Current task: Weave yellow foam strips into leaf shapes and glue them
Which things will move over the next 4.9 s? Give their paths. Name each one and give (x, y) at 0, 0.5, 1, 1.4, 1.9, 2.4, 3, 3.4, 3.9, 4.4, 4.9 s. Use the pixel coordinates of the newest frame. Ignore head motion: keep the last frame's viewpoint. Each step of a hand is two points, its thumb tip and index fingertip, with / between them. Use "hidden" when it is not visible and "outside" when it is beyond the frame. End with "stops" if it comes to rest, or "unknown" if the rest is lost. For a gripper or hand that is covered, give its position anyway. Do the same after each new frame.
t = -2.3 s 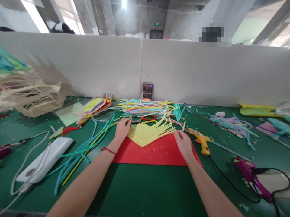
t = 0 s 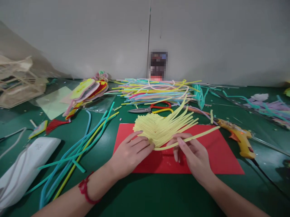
pale yellow fuzzy strip: (184, 140) (198, 146) (197, 136) (193, 134) (182, 146) (168, 163) (165, 156) (169, 164) (169, 172) (180, 192) (174, 186)
left hand: (148, 148)/(154, 146) (145, 142)/(149, 141) (144, 140)/(148, 140) (144, 139)/(148, 139) (146, 144)/(151, 142) (148, 153)/(156, 151) (152, 157)/(155, 155) (162, 177)/(161, 174) (165, 185)/(163, 183) (171, 201)/(167, 199) (169, 198)/(165, 195)
right hand: (178, 139)/(172, 139) (180, 136)/(172, 138) (181, 131)/(179, 137) (181, 132)/(180, 138) (171, 145)/(172, 148) (174, 154)/(173, 158) (169, 149)/(169, 153) (166, 153)/(169, 156) (166, 158)/(168, 159) (183, 190)/(176, 182) (174, 180)/(177, 172)

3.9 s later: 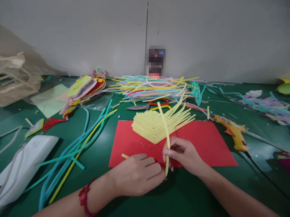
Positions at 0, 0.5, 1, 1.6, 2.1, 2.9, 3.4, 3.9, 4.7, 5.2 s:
pale yellow fuzzy strip: (167, 165) (178, 183) (172, 178) (169, 167) (171, 168) (170, 165) (169, 164) (169, 164) (167, 161) (163, 152)
left hand: (163, 178)/(161, 176) (169, 192)/(166, 190) (167, 189)/(163, 187) (162, 176)/(161, 176) (161, 176)/(162, 175) (160, 173)/(160, 173) (160, 173)/(160, 173) (159, 173)/(160, 172) (159, 169)/(160, 168) (154, 158)/(157, 156)
right hand: (164, 152)/(166, 154) (180, 181)/(174, 174) (172, 172)/(174, 165) (170, 157)/(174, 154) (173, 151)/(173, 152) (175, 139)/(175, 142) (176, 139)/(175, 142) (175, 138)/(175, 141) (175, 132)/(175, 138) (166, 150)/(163, 150)

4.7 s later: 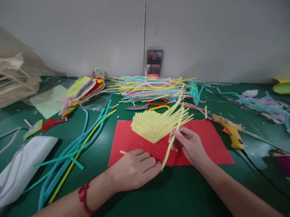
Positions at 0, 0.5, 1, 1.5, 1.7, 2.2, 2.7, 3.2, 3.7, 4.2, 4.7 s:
pale yellow fuzzy strip: (166, 159) (161, 151) (160, 152) (161, 149) (161, 151) (161, 150) (161, 151) (158, 149) (158, 146) (161, 163) (163, 166)
left hand: (158, 167)/(159, 166) (153, 157)/(156, 155) (152, 154)/(156, 151) (152, 153)/(157, 149) (153, 155)/(157, 150) (154, 153)/(153, 140) (150, 152)/(153, 151) (152, 153)/(149, 158) (149, 150)/(151, 149) (157, 167)/(158, 167) (159, 171)/(158, 171)
right hand: (173, 131)/(173, 137) (165, 149)/(161, 148) (163, 153)/(159, 153) (165, 149)/(161, 151) (164, 151)/(160, 153) (166, 149)/(161, 151) (168, 151)/(161, 152) (168, 151)/(157, 151) (167, 147)/(160, 146) (166, 154)/(161, 158) (164, 163)/(164, 168)

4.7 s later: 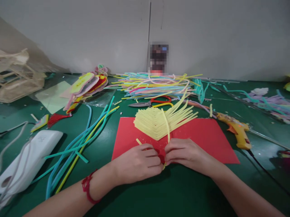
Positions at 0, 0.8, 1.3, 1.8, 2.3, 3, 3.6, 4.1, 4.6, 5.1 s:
pale yellow fuzzy strip: (166, 162) (163, 151) (163, 155) (161, 147) (162, 144) (162, 140) (162, 139) (162, 139) (162, 144) (163, 148)
left hand: (161, 167)/(160, 167) (155, 152)/(160, 152) (157, 157)/(160, 158) (159, 152)/(159, 139) (161, 158)/(156, 132) (162, 161)/(158, 134) (161, 160)/(158, 134) (162, 161)/(158, 134) (161, 159)/(158, 134) (155, 150)/(158, 149)
right hand: (167, 160)/(166, 164) (171, 151)/(165, 152) (171, 151)/(164, 154) (168, 147)/(161, 148) (170, 142)/(163, 144) (169, 138)/(164, 139) (169, 137)/(165, 139) (168, 137)/(164, 139) (166, 143)/(163, 143) (166, 147)/(164, 150)

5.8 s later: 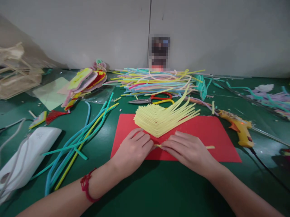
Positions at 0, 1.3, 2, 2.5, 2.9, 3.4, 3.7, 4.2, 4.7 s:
pale yellow fuzzy strip: (163, 146) (164, 149) (169, 170) (171, 177) (170, 173) (164, 146) (162, 140) (162, 138) (162, 137)
left hand: (154, 146)/(149, 149) (156, 154)/(156, 155) (166, 179)/(163, 181) (167, 182)/(165, 185) (167, 179)/(163, 180) (158, 155)/(161, 148) (152, 147)/(157, 144) (147, 141)/(153, 137) (147, 141)/(153, 137)
right hand: (165, 148)/(162, 149) (166, 148)/(163, 151) (166, 175)/(169, 178) (169, 179)/(170, 181) (167, 174)/(170, 177) (168, 144)/(165, 145) (167, 138)/(163, 140) (166, 134)/(163, 136) (168, 134)/(164, 136)

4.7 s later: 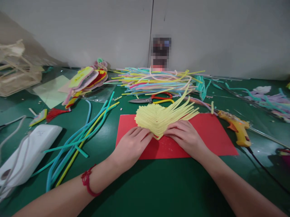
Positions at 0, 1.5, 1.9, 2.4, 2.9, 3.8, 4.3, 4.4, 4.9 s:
pale yellow fuzzy strip: (162, 136) (164, 139) (164, 139) (165, 143) (165, 145) (165, 157) (166, 164) (166, 163) (166, 154)
left hand: (147, 140)/(153, 135) (151, 141)/(152, 141) (146, 139)/(150, 139) (152, 143)/(153, 144) (153, 145)/(155, 144) (159, 162)/(159, 162) (161, 169)/(159, 170) (162, 169)/(159, 170) (159, 156)/(160, 157)
right hand: (168, 132)/(164, 135) (167, 138)/(163, 142) (164, 138)/(162, 141) (162, 142)/(160, 143) (164, 143)/(160, 146) (165, 156)/(166, 159) (163, 161)/(165, 165) (163, 161)/(165, 165) (165, 155)/(164, 157)

